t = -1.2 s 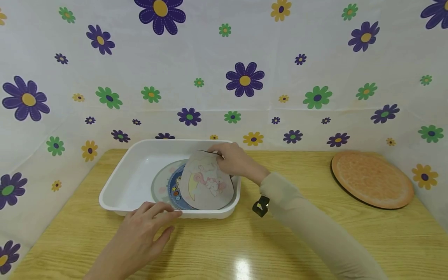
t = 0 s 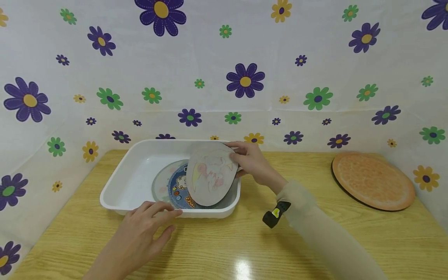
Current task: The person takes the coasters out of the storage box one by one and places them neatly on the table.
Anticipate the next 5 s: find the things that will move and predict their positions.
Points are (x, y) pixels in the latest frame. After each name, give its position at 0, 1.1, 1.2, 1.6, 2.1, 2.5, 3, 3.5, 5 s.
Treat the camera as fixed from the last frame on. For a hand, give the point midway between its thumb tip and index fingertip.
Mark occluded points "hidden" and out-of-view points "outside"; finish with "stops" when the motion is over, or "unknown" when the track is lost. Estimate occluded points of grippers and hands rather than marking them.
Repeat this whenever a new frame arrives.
white coaster with pink cartoon and moon: (211, 173) (236, 160) (239, 159) (250, 159) (260, 159) (269, 159) (278, 160) (286, 163) (300, 165)
right hand: (220, 149) (253, 144) (256, 145) (267, 146) (277, 149) (285, 151) (294, 152) (302, 156) (314, 161)

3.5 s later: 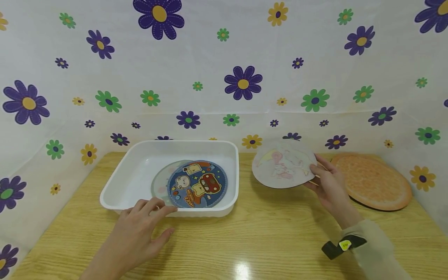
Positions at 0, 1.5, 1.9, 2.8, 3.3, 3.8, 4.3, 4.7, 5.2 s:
white coaster with pink cartoon and moon: (284, 164) (297, 165) (299, 166) (300, 173) (301, 174) (301, 176) (297, 175) stops
right hand: (300, 157) (312, 162) (312, 164) (314, 172) (316, 175) (318, 176) (320, 176) (320, 175) (312, 174)

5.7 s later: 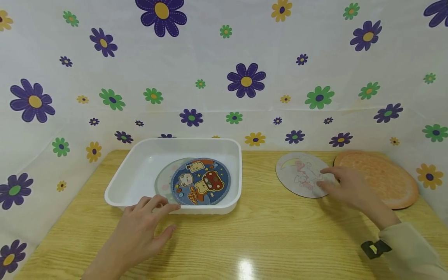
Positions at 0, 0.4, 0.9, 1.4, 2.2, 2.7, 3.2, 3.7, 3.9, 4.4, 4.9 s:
right hand: (305, 175) (299, 176) (288, 174) (269, 167) (239, 164) (218, 166) (201, 170) (196, 166) (196, 166) (199, 168) (200, 165)

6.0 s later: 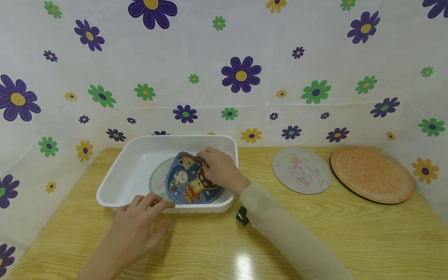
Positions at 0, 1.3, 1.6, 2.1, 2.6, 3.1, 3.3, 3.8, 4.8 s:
blue cartoon coaster: (194, 179) (193, 177) (193, 176) (200, 169) (212, 159) (223, 155) (229, 154) (242, 151) (241, 165)
white plastic storage box: (168, 173) (168, 173) (168, 173) (168, 173) (168, 173) (167, 175) (163, 175) (149, 176) (134, 176)
left hand: (169, 210) (169, 211) (169, 210) (169, 207) (168, 205) (166, 203) (162, 204) (147, 206) (129, 208)
right hand: (194, 159) (190, 152) (193, 150) (209, 146) (226, 141) (240, 139) (245, 138) (258, 138) (254, 151)

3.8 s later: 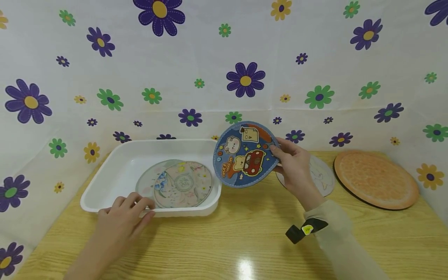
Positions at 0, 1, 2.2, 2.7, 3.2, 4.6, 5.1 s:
blue cartoon coaster: (246, 154) (246, 167) (245, 176) (248, 178) (250, 175) stops
white plastic storage box: (154, 177) (140, 178) stops
left hand: (152, 207) (135, 209) (138, 211) (146, 211) stops
right hand: (262, 141) (258, 154) (256, 158) (259, 162) (262, 163) (262, 162) (262, 159)

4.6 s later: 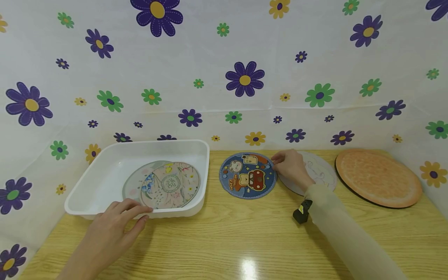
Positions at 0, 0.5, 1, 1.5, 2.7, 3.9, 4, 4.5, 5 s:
left hand: (148, 211) (148, 211) (148, 211) (148, 211) (151, 214) (153, 222) stops
right hand: (263, 162) (263, 159) (262, 158) (260, 163) (245, 171) (200, 172) (195, 173) (175, 178) (167, 181)

